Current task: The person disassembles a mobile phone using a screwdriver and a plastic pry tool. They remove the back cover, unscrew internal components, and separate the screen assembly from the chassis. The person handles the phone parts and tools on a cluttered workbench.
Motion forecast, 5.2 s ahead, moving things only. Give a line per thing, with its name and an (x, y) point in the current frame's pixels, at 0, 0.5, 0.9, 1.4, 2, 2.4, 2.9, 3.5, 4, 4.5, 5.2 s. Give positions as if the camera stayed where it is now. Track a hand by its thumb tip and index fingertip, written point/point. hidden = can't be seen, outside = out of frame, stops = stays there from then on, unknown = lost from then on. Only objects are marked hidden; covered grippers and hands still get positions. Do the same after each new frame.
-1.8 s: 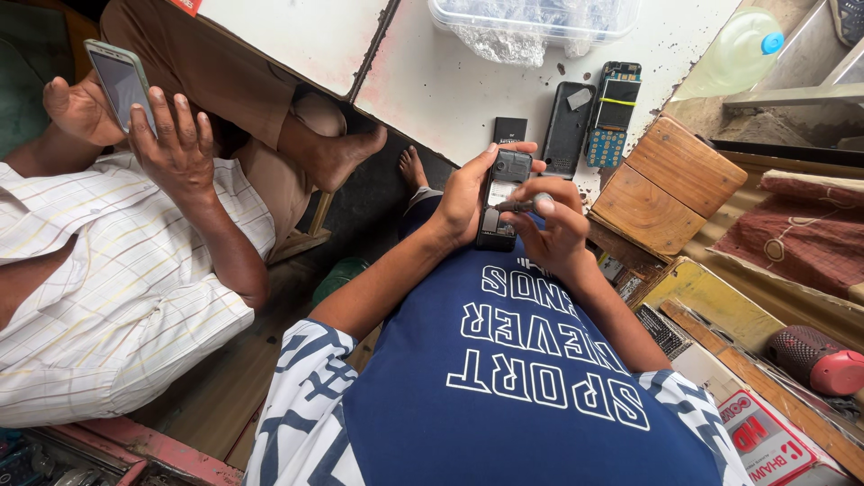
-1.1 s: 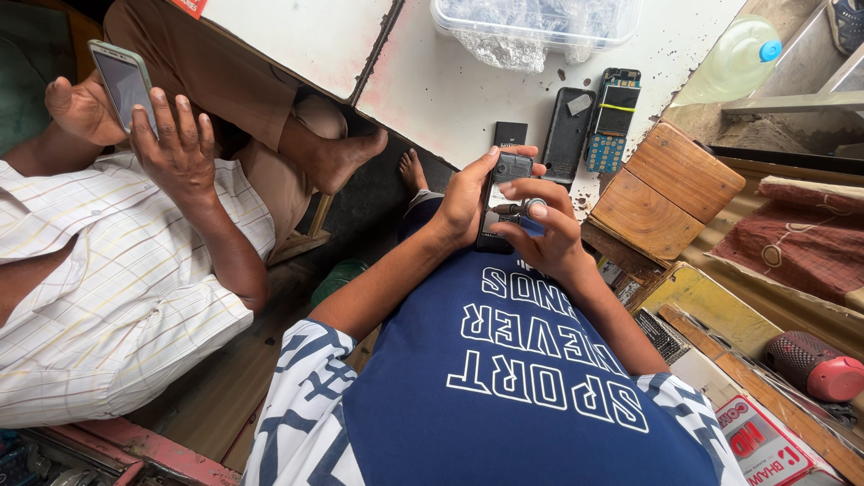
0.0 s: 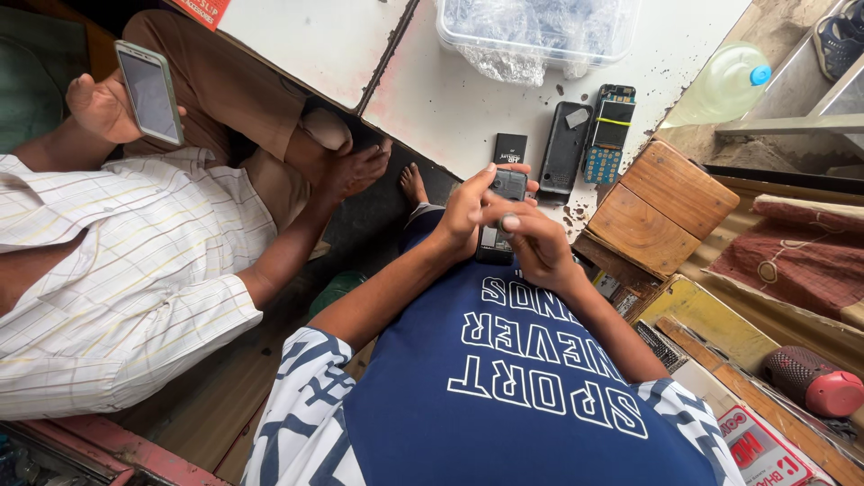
black phone with open battery compartment: (501, 216) (500, 217) (503, 217) (506, 212) (521, 173) (542, 157) (537, 158) (532, 160) (526, 168) stops
small dark precision screwdriver: (501, 223) (502, 222) (513, 224) (525, 210) (616, 145) (621, 153) (602, 176) (592, 173) (582, 183) (576, 185) (581, 179)
left hand: (489, 164)/(526, 170) (487, 164)/(523, 169) (489, 166)/(526, 167) (491, 157)/(527, 159) (507, 107)/(554, 119) (531, 81)/(580, 104) (526, 88)/(577, 107) (518, 93)/(568, 110) (511, 103)/(557, 118) (504, 109)/(549, 123) (506, 107)/(550, 122)
right hand: (501, 236)/(514, 220) (504, 246)/(518, 226) (517, 234)/(523, 220) (543, 213)/(548, 201) (632, 151)/(654, 139) (636, 159)/(659, 153) (620, 181)/(644, 176) (574, 175)/(629, 170) (564, 184)/(612, 182) (551, 187)/(606, 186) (568, 181)/(605, 168)

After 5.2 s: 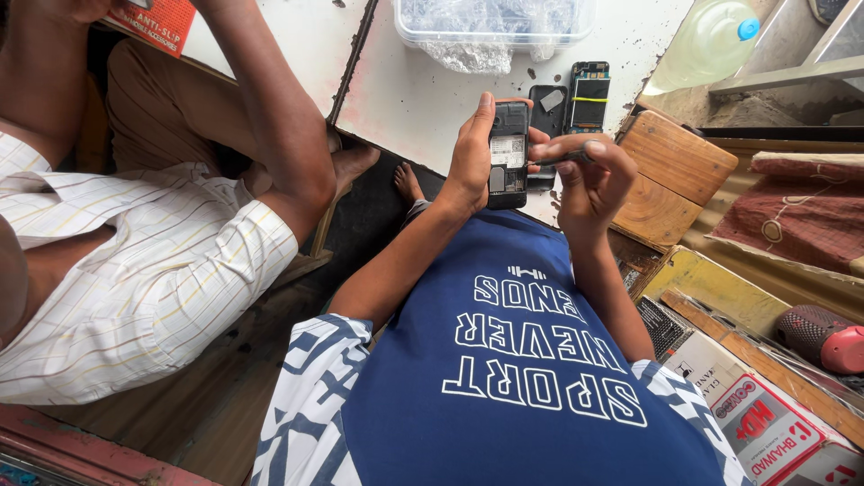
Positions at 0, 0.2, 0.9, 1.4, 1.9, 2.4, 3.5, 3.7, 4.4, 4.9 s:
black phone with open battery compartment: (508, 155) (506, 155) (511, 150) (510, 148) (511, 132) (496, 135) (497, 114) (490, 111) (493, 109) (498, 109)
small dark precision screwdriver: (567, 158) (563, 156) (568, 157) (587, 142) (544, 133) (575, 117) (527, 173) (522, 190) (524, 169) (534, 162)
left hand: (483, 93)/(530, 102) (482, 94)/(528, 104) (484, 91)/(533, 100) (484, 86)/(533, 95) (481, 85)/(517, 72) (461, 80)/(491, 85) (468, 95)/(494, 73) (462, 96)/(489, 78) (466, 91)/(494, 78) (472, 87)/(500, 77)
right hand: (554, 161)/(590, 144) (560, 159)/(593, 145) (576, 160)/(601, 148) (608, 146)/(632, 131) (527, 142)/(551, 113) (566, 116)/(580, 96) (503, 185)/(549, 176) (501, 186)/(540, 182) (508, 179)/(541, 161) (536, 171)/(552, 151)

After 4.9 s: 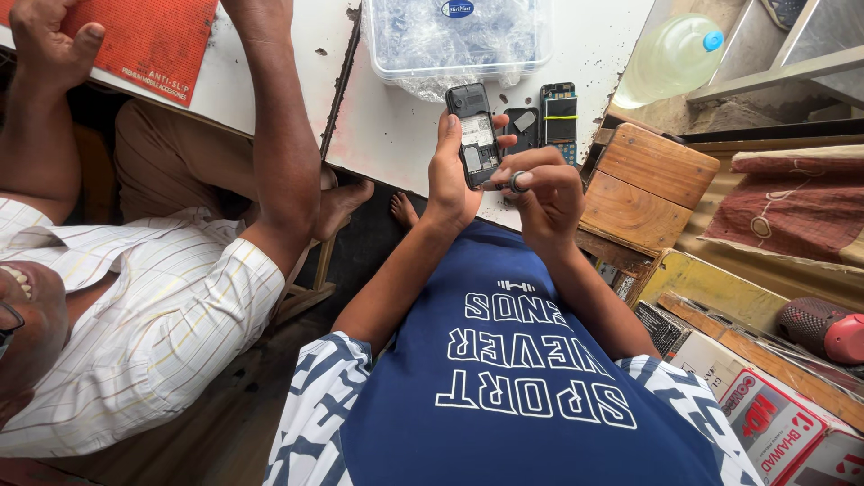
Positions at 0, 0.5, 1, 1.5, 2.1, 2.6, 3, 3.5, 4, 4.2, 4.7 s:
black phone with open battery compartment: (475, 135) (475, 137) (476, 138) (475, 138) (464, 140) (469, 137) (475, 134) (477, 134) (476, 134) (470, 132) (546, 146)
small dark precision screwdriver: (508, 184) (538, 165) (552, 168) (536, 173) (507, 177) (524, 171) (533, 171) (537, 165) (551, 155) (563, 122) hidden
left hand: (449, 117)/(475, 106) (448, 118)/(473, 104) (447, 116)/(478, 107) (447, 118)/(476, 107) (439, 121)/(468, 115) (444, 116)/(474, 109) (450, 114)/(478, 104) (451, 113)/(480, 104) (450, 113)/(479, 103) (442, 112)/(471, 98) (540, 167)/(552, 124)
right hand: (511, 192)/(523, 173) (558, 166)/(577, 151) (572, 170)/(598, 159) (528, 189)/(565, 169) (504, 197)/(528, 178) (530, 180)/(537, 166) (540, 174)/(548, 158) (553, 163)/(564, 150) (575, 154)/(586, 138) (557, 140)/(571, 109) (541, 150)/(516, 137)

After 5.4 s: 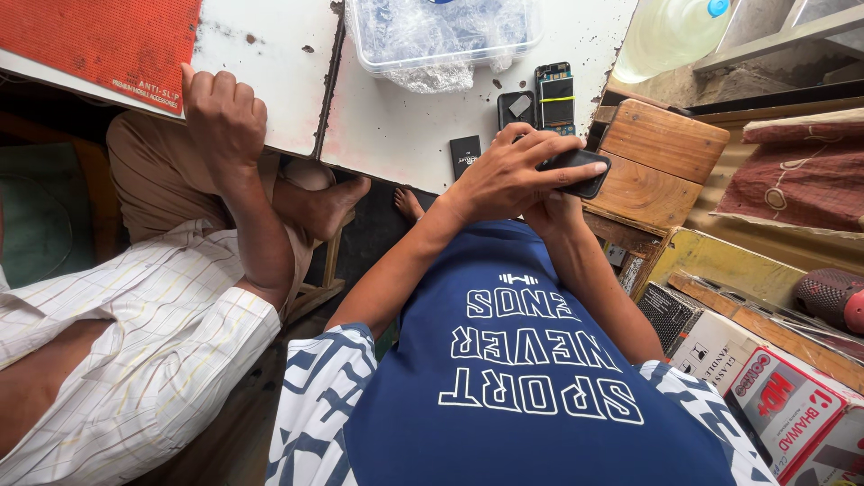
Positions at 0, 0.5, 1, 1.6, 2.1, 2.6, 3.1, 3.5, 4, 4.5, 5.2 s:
black phone with open battery compartment: (564, 170) (483, 84) (422, 127) (420, 123) (419, 123) (428, 120) (462, 124) (505, 109) (469, 92) (420, 120) (425, 146)
small dark precision screwdriver: hidden (556, 154) (509, 158) (506, 156) (510, 152) (551, 138) (537, 168) (550, 162) (570, 139) (505, 76) (473, 117)
left hand: (558, 182)/(606, 172) (505, 112)/(475, 46) (408, 126)/(406, 92) (386, 121)/(414, 88) (388, 120)/(413, 87) (398, 119)/(418, 85) (452, 139)/(457, 95) (502, 122)/(507, 74) (455, 91)/(464, 50) (371, 116)/(421, 82) (445, 145)/(383, 106)
right hand: (559, 132)/(528, 119) (548, 129)/(533, 116) (508, 163)/(504, 145) (511, 160)/(511, 150) (513, 158)/(517, 150) (539, 133)/(535, 121) (507, 151)/(508, 146) (536, 135)/(537, 137) (550, 125)/(551, 108) (498, 114)/(494, 84) (457, 186)/(454, 156)

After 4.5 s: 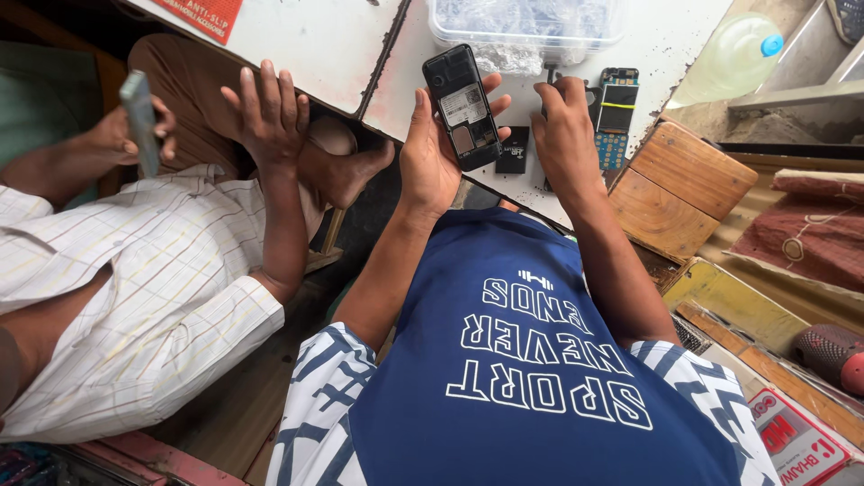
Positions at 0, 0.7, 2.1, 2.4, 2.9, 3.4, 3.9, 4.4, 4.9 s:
black phone with open battery compartment: (462, 107) (460, 134) (511, 236) (524, 315) (500, 408) (488, 463) (492, 444) (499, 441) (499, 451)
small dark precision screwdriver: (552, 78) (520, 124) stops
left hand: (415, 93)/(470, 68) (481, 137)/(425, 85) (522, 257)/(546, 202) (532, 337)/(560, 297) (499, 420)/(537, 409) (474, 471)/(515, 479) (474, 449)/(499, 468) (482, 444)/(510, 468) (485, 459)/(518, 475)
right hand: (538, 115)/(540, 84) (484, 180)/(487, 150) (507, 284)/(513, 268) (508, 350)/(517, 337) (476, 429)/(486, 425) (427, 469)/(433, 470) (370, 461)/(372, 467) unknown

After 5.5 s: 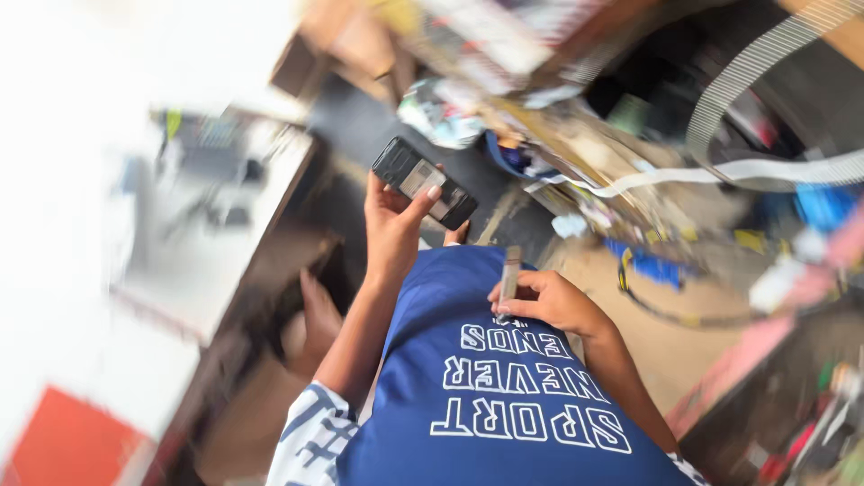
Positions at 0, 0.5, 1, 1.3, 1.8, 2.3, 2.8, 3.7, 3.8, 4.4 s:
black phone with open battery compartment: (424, 182) (278, 259) (183, 257) (164, 233) (163, 216) (141, 230) (166, 228) (171, 227) (176, 225) (231, 235)
flat silver pry tool: (509, 281) (341, 183) (235, 219) (205, 178) (146, 135) (167, 188) (131, 140) (182, 200) (187, 200) (155, 160)
left hand: (435, 190)/(410, 161) (293, 258)/(257, 262) (197, 250)/(168, 257) (180, 226)/(156, 237) (164, 220)/(148, 223) (156, 218)/(153, 223) (160, 227)/(142, 224) (194, 204)/(167, 224) (198, 203)/(176, 222) (232, 230)/(211, 214)
right hand: (504, 305)/(494, 292) (324, 213)/(315, 201) (206, 227)/(195, 222) (187, 199)/(175, 194) (150, 179)/(142, 168) (139, 210)/(131, 202) (138, 185)/(133, 172) (144, 215)/(128, 211) (150, 216)/(135, 210) (180, 209)/(168, 197)

